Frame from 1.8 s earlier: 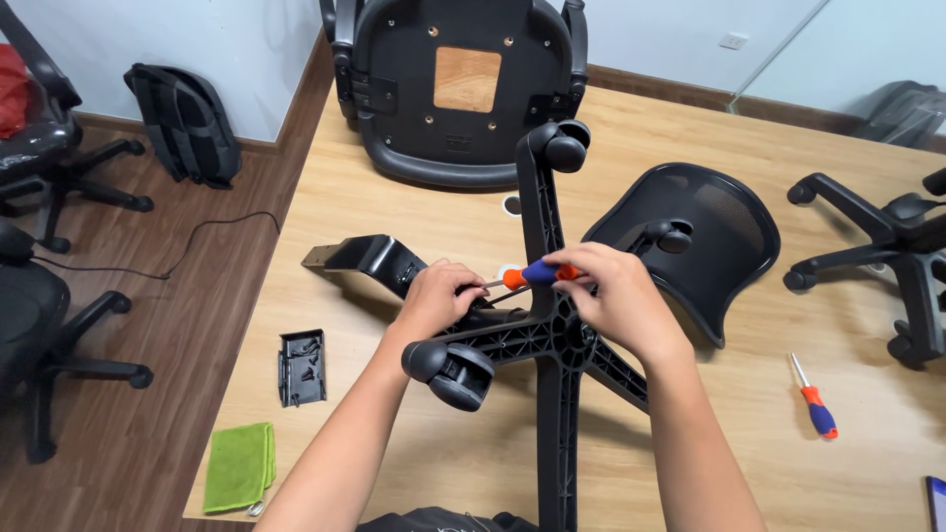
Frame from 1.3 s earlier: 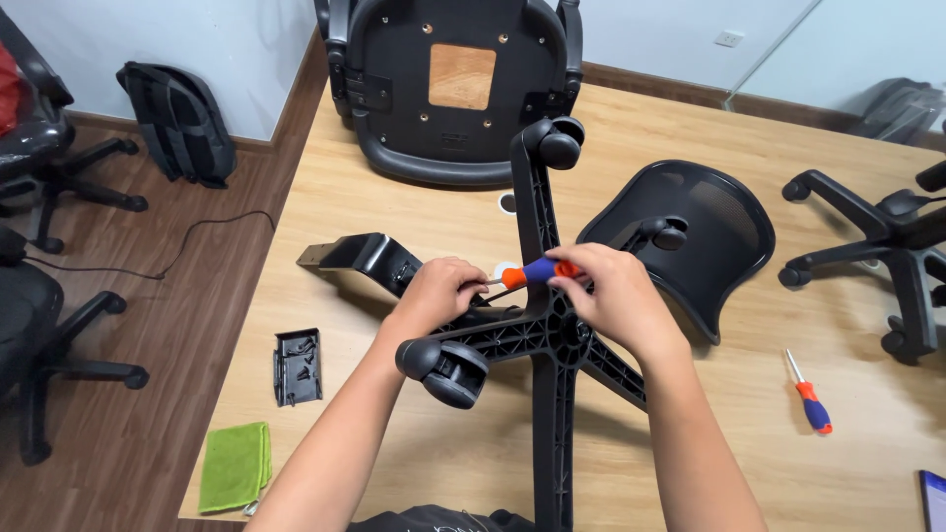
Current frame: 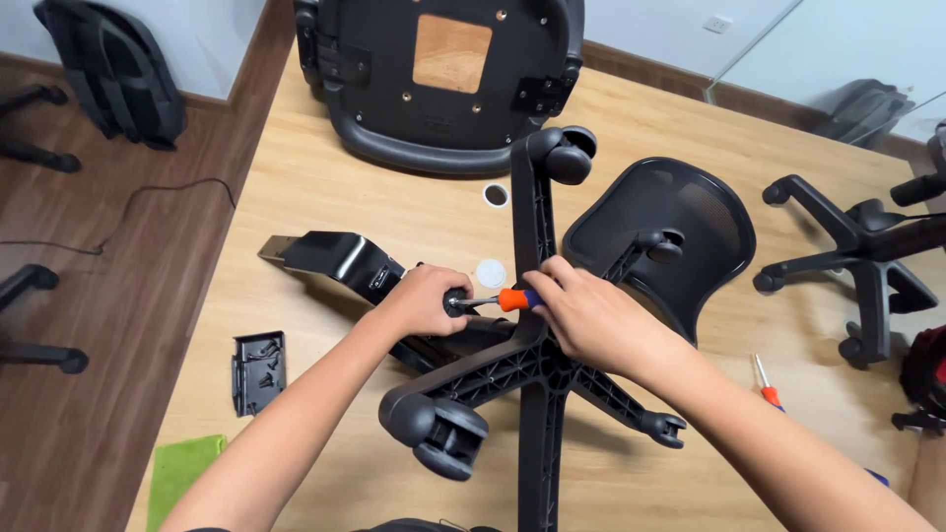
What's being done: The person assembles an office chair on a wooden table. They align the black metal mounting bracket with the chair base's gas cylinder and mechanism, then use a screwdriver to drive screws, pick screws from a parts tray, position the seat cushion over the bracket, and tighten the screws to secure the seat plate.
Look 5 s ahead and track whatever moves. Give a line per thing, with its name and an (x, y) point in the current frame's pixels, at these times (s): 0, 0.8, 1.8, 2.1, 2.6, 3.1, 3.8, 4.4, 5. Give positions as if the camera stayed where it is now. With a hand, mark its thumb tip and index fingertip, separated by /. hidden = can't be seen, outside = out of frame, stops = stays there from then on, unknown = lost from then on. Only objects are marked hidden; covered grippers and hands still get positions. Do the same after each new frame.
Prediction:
orange and blue screwdriver: (514, 300) (512, 300) (507, 298) (504, 288) (500, 284) (508, 290) stops
left hand: (465, 322)/(466, 300) (466, 310)/(466, 294) (480, 311)/(473, 287) (476, 302)/(475, 295) (473, 299)/(475, 290) (468, 300)/(470, 292) (450, 314)/(464, 277) (450, 315)/(457, 286) (449, 316)/(457, 286)
right hand: (534, 312)/(530, 278) (518, 317)/(528, 281) (523, 295)/(550, 292) (540, 306)/(528, 275) (537, 313)/(517, 267) (531, 328)/(525, 272) (521, 299)/(544, 295) (528, 313)/(520, 277) (519, 301)/(526, 280)

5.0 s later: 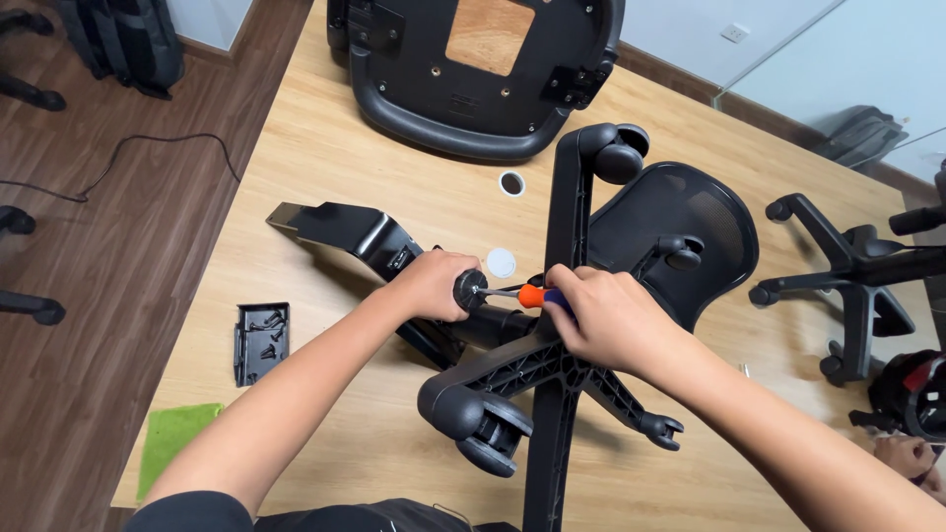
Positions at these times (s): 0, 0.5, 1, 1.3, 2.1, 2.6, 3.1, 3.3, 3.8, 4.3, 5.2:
right hand: (550, 307)/(557, 285) (539, 315)/(556, 297) (544, 302)/(553, 277) (535, 317)/(535, 281) (564, 311)/(548, 288) (561, 316)/(545, 283) (554, 305)/(555, 288) (537, 309)/(555, 305) (562, 308)/(552, 281) (566, 302)/(553, 278) (536, 289)/(542, 296)

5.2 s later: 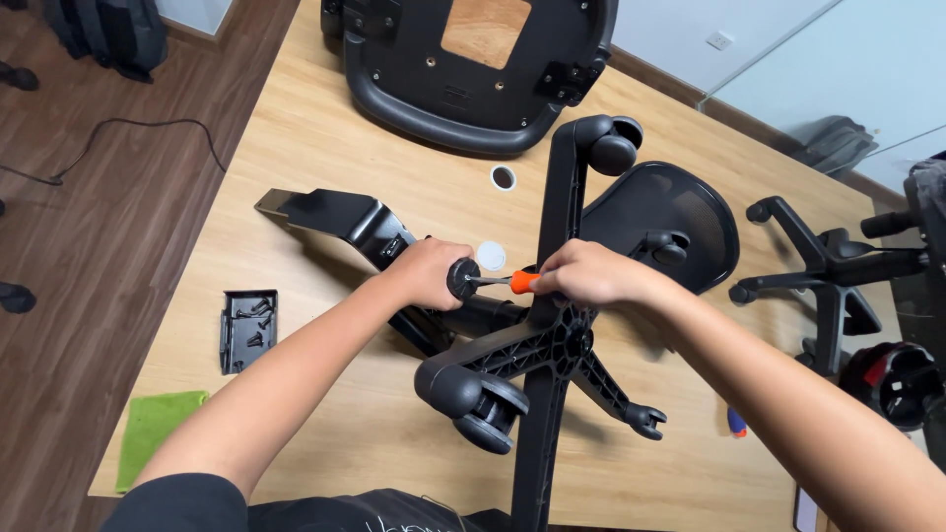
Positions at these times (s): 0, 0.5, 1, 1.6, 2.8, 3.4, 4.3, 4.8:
orange and blue screwdriver: (523, 282) (518, 287) (516, 277) (512, 283) (515, 285) (514, 283) (527, 295) (471, 305)
wheeled chair base with metal bracket: (547, 343) (545, 345) (544, 345) (542, 348) (546, 342) (547, 342) (553, 347) (559, 384)
left hand: (460, 298)/(466, 274) (461, 296)/(466, 272) (460, 294)/(465, 274) (459, 296)/(466, 272) (461, 286)/(468, 260) (449, 292)/(466, 274) (447, 299)/(461, 260) (410, 257)/(399, 219)
right hand: (535, 286)/(540, 293) (530, 300)/(550, 293) (558, 286)/(553, 273) (530, 297)/(544, 285) (520, 286)/(548, 296) (509, 289)/(545, 291) (513, 289)/(556, 293) (476, 276)/(482, 250)

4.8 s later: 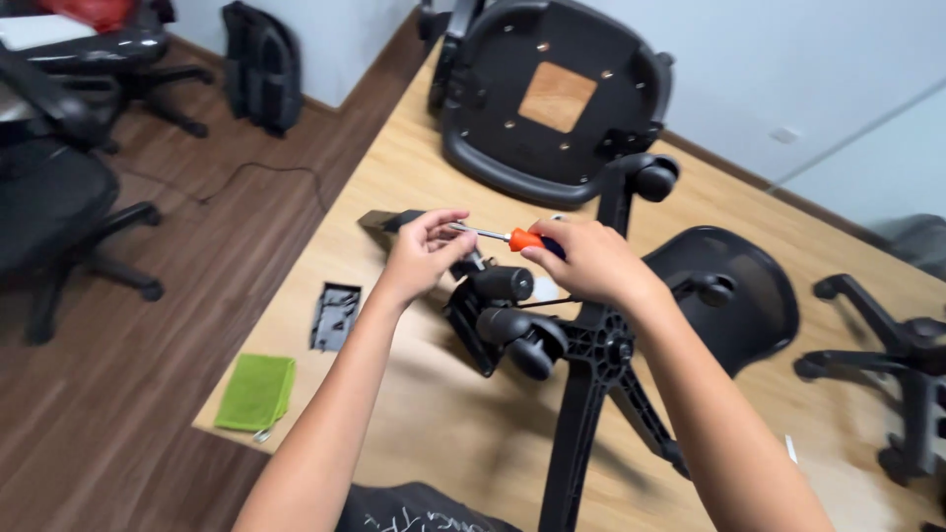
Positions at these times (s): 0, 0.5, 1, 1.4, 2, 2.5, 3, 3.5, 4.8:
orange and blue screwdriver: (520, 239) (436, 255) (365, 302) (381, 330) (389, 339) (387, 336) (382, 346) stops
wheeled chair base with metal bracket: (588, 340) (588, 340) (505, 327) (505, 331) (526, 331) (560, 341) (565, 346) (576, 359) (580, 376)
left hand: (473, 243)/(467, 216) (381, 219)/(387, 224) (357, 270)/(357, 274) (390, 294)/(387, 293) (398, 303)/(390, 306) (394, 302)/(382, 305) (396, 217)/(417, 229) (432, 228)/(439, 233) (444, 223)/(446, 229)
right hand: (524, 252)/(531, 238) (462, 269)/(462, 253) (411, 262)/(424, 256) (421, 260)/(430, 252) (462, 261)/(468, 256) (507, 282)/(527, 252) (504, 301)/(536, 246) (542, 327)/(569, 267) (619, 295)/(652, 279)

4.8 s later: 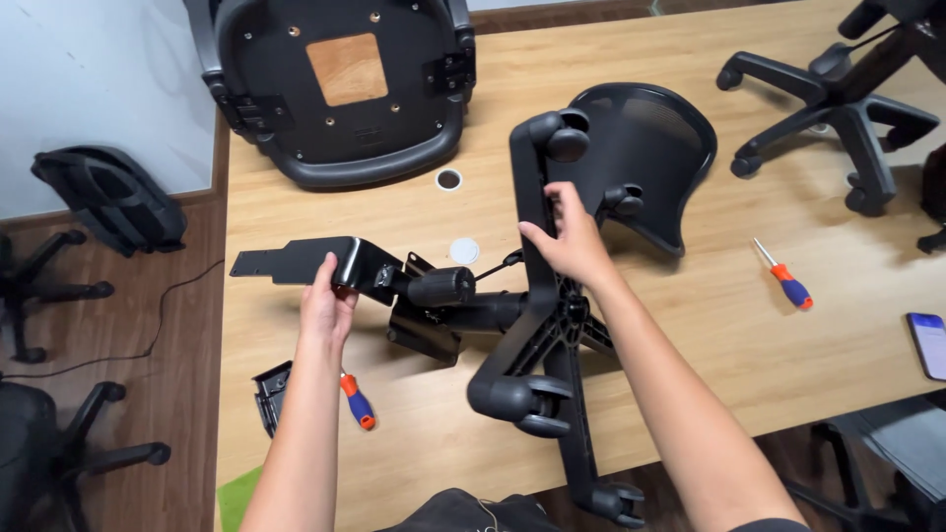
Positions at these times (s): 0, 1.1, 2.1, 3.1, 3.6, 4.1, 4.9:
wheeled chair base with metal bracket: (541, 313) (550, 328) (542, 339) (522, 299) stops
black mesh chair backrest: (639, 155) (639, 155) (639, 155) (628, 131) (618, 135) (609, 131) outside
left hand: (331, 256)/(340, 259) (367, 248)/(373, 245) (360, 261)/(376, 281) (530, 156)/(521, 160) (565, 177)/(565, 174) (541, 157)/(549, 185) (535, 62)/(531, 111)
right hand: (522, 227)/(545, 191) (581, 227)/(598, 215) (592, 225)/(605, 216) (675, 142)/(651, 159) (639, 191)/(634, 189) (644, 167)/(639, 169) (663, 57)/(650, 49)

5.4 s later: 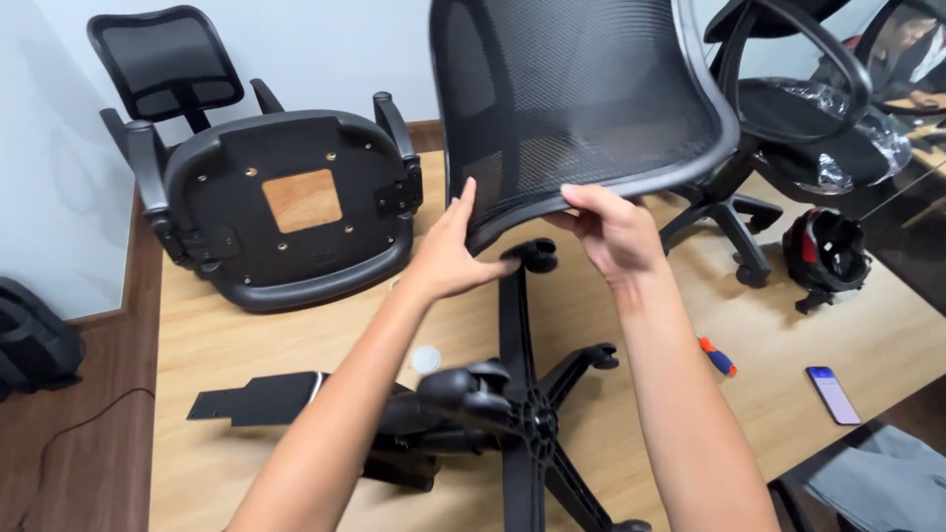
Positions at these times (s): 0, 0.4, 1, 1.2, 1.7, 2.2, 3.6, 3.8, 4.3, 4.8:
wheeled chair base with metal bracket: (517, 423) (517, 423) (517, 423) (517, 423) (517, 423) (487, 390) (550, 392) (562, 396) (567, 385) (570, 394)
black mesh chair backrest: (573, 96) (472, 113) (369, 132) (302, 136) (117, 300) (38, 405) (70, 441) (81, 440) (133, 433) (248, 372)
left hand: (512, 275)/(480, 183) (416, 256)/(393, 202) (318, 299)/(295, 265) (277, 315)/(256, 297) (138, 404)/(130, 421) (81, 494)/(91, 503) (127, 519)/(136, 506) (119, 517)/(129, 507) (157, 508)/(176, 488) (263, 438)/(277, 425)
right hand: (575, 188)/(560, 178) (469, 214)/(456, 220) (324, 255)/(323, 255) (232, 291)/(237, 284) (199, 444)/(200, 429) (209, 450)/(233, 409) (304, 397)/(288, 353) (311, 399)/(297, 356) (332, 381)/(317, 338) (339, 377)/(321, 329)

